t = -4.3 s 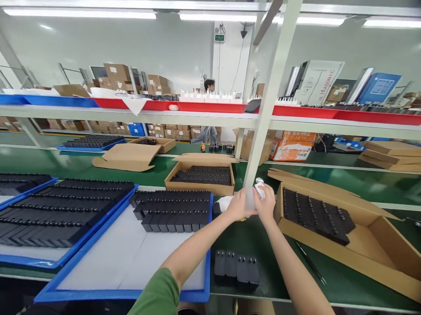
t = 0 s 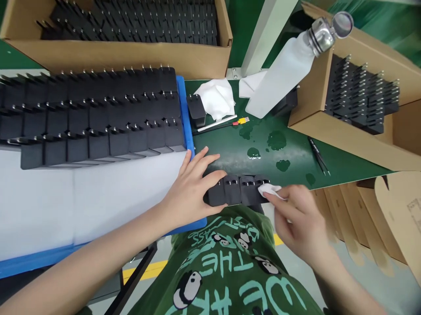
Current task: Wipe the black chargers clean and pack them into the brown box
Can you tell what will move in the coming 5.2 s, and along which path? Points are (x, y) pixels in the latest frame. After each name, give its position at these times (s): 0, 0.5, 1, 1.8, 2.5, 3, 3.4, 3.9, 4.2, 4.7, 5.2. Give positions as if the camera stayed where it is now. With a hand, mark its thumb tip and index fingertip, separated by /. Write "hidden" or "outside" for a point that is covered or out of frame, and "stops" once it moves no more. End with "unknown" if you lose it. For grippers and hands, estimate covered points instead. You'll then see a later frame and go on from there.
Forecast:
small white wipe: (270, 190) (268, 194) (279, 200) (337, 200) (226, 170) (215, 172) (245, 162) (226, 172) (251, 168) (270, 158) (258, 168)
row of black chargers: (238, 190) (238, 191) (237, 190) (252, 197) (236, 183) (230, 186) (235, 182) (237, 184) (232, 184) stops
left hand: (224, 199)/(226, 177) (224, 199)/(225, 178) (222, 197)/(225, 178) (236, 188)/(231, 148) (250, 231)/(283, 203) (251, 235)/(284, 202) (252, 234)/(282, 199) stops
right hand: (282, 207)/(264, 199) (276, 207)/(256, 199) (283, 211)/(264, 205) (339, 200)/(337, 188) (226, 178)/(219, 190) (227, 173)/(213, 184) (249, 167)/(241, 182) (234, 170)/(223, 186) (260, 168)/(247, 182) (280, 158)/(271, 171) (268, 158)/(265, 176)

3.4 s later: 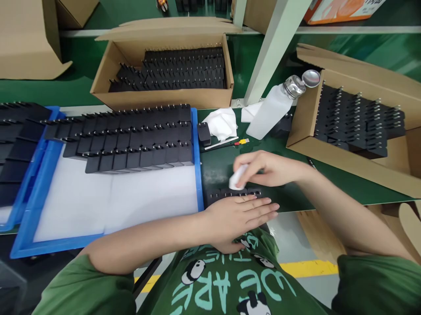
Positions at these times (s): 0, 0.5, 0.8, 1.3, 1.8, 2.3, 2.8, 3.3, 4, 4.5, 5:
small white wipe: (238, 178) (223, 184) (243, 181) (261, 173) (253, 180) (252, 181) (344, 189) (314, 212) (306, 201) (318, 203) (334, 217)
row of black chargers: (233, 195) (234, 197) (230, 197) (231, 195) (229, 196) (229, 196) (241, 196) (256, 202) (176, 201) (149, 236) (149, 236)
left hand: (245, 245)/(274, 214) (245, 245)/(274, 212) (245, 245)/(274, 213) (246, 244)/(274, 213) (246, 244)/(274, 212) (247, 244)/(274, 212) (250, 215)/(247, 182) (252, 207)/(255, 179) (183, 195)/(174, 175) (222, 169)/(216, 163) (234, 154)/(229, 145)
right hand: (241, 182)/(234, 194) (230, 184)/(220, 197) (251, 184)/(241, 194) (269, 176)/(260, 187) (259, 175)/(256, 191) (257, 176)/(255, 192) (338, 190)/(342, 194) (306, 207)/(300, 215) (294, 190)/(290, 200) (308, 197)/(305, 202) (320, 210)/(317, 213)

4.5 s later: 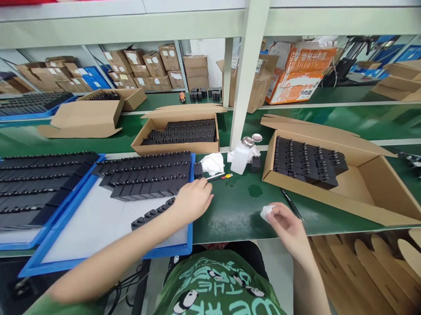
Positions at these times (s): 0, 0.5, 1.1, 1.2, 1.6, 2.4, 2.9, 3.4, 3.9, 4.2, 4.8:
translucent pump bottle with metal cap: (241, 157) (241, 157) (241, 157) (241, 157) (243, 154) (228, 168) (213, 157) (197, 151) (199, 152) (200, 154) (209, 159)
small white wipe: (267, 213) (278, 223) (271, 219) (271, 219) (279, 205) (280, 190) stops
short USB cable with yellow and red tape: (222, 178) (223, 177) (212, 183) (212, 183) hidden hidden (204, 186) stops
crumpled white cloth: (255, 152) (255, 152) (255, 152) (255, 152) (255, 152) (255, 152) (255, 152) (242, 166) (230, 179) (230, 209) (259, 200)
left hand: (209, 195)/(206, 191) (222, 186)/(218, 179) (217, 194)/(212, 189) (220, 189)/(214, 183) (251, 159)/(236, 147) (234, 173)/(227, 161) (217, 163)/(208, 136) (202, 157)/(186, 127) (204, 158)/(187, 128) (205, 159)/(189, 130) (213, 166)/(199, 134)
right hand: (270, 215)/(271, 221) (281, 226)/(282, 231) (276, 224)/(276, 229) (275, 222)/(275, 227) (279, 205)/(280, 208) (231, 155)/(233, 153) (243, 138)/(246, 138) unknown

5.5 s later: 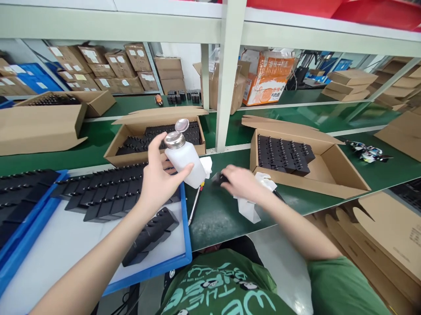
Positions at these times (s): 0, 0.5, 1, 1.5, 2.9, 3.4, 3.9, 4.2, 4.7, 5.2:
translucent pump bottle with metal cap: (185, 160) (188, 163) (186, 166) (211, 154) (229, 146) stops
short USB cable with yellow and red tape: (200, 191) (200, 191) (200, 191) (200, 191) (200, 191) (200, 191) (200, 191) (200, 191) (201, 188) (210, 191)
crumpled white cloth: (249, 208) (243, 186) (230, 157) (267, 224) (242, 177) (295, 236) (268, 219) (251, 208) (220, 170) (198, 162)
folded stack of white wipes: (206, 165) (206, 165) (206, 165) (206, 165) (206, 165) (206, 165) (209, 168) (206, 152) (205, 213) (213, 211)
single black charger: (220, 179) (204, 208) (204, 208) (204, 208) (209, 207) (229, 185) (245, 168) stops
left hand: (192, 168)/(168, 135) (194, 170)/(170, 137) (191, 172)/(168, 139) (216, 157)/(199, 131) (208, 210)/(212, 201) (246, 180)/(244, 174) (211, 164)/(207, 160) (206, 156)/(202, 150) (204, 212)/(204, 203) (208, 203)/(201, 199)
right hand: (223, 185)/(223, 180) (239, 194)/(242, 180) (223, 167)/(223, 160) (281, 231)/(264, 232) (238, 191)/(233, 179) (307, 254)/(293, 236) unknown

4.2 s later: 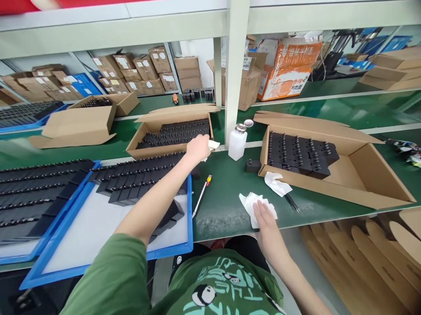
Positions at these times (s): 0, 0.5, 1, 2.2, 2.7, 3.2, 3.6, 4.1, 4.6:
short USB cable with yellow and red tape: (207, 185) (206, 183) (214, 186) (152, 179) (175, 181) (174, 179) (193, 178) (237, 169) (237, 168)
crumpled white cloth: (257, 207) (228, 166) (206, 157) (200, 199) (265, 222) (238, 209) (294, 238) (297, 245) (301, 255)
folded stack of white wipes: (210, 147) (207, 207) (215, 206) (173, 212) (195, 216) (192, 217) (200, 215) (243, 187) (239, 187)
left hand: (213, 151)/(210, 146) (208, 205)/(209, 197) (213, 198)/(207, 193) (171, 204)/(169, 194) (192, 211)/(190, 201) (190, 216)/(190, 201) (205, 211)/(203, 203) (243, 176)/(236, 172) (207, 172)/(203, 165)
right hand: (266, 226)/(252, 202) (218, 177)/(221, 165) (201, 167)/(199, 160) (197, 206)/(199, 205) (272, 219)/(274, 232) (228, 231)/(215, 215) (300, 268)/(284, 245) unknown

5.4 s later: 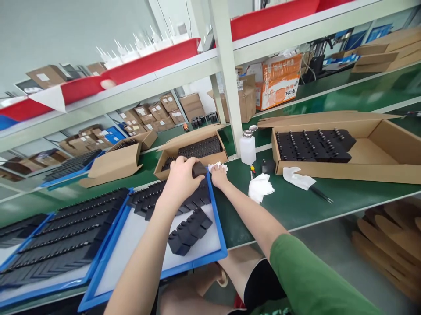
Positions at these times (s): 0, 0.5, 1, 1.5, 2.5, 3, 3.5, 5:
crumpled white cloth: (218, 168) (227, 205) (290, 228) (402, 269) (228, 166) (246, 158) hidden (254, 154)
single black charger: (199, 169) (213, 178) (228, 187) (228, 184) (227, 179) (227, 179) (227, 179) (257, 184)
left hand: (200, 175)/(198, 161) (214, 185)/(212, 172) (232, 186)/(227, 180) (236, 179)/(231, 165) (234, 262)/(237, 240) (254, 238)/(253, 221) (262, 247)/(260, 228) (204, 248)/(206, 233)
right hand: (209, 174)/(211, 167) (230, 219)/(216, 213) unknown

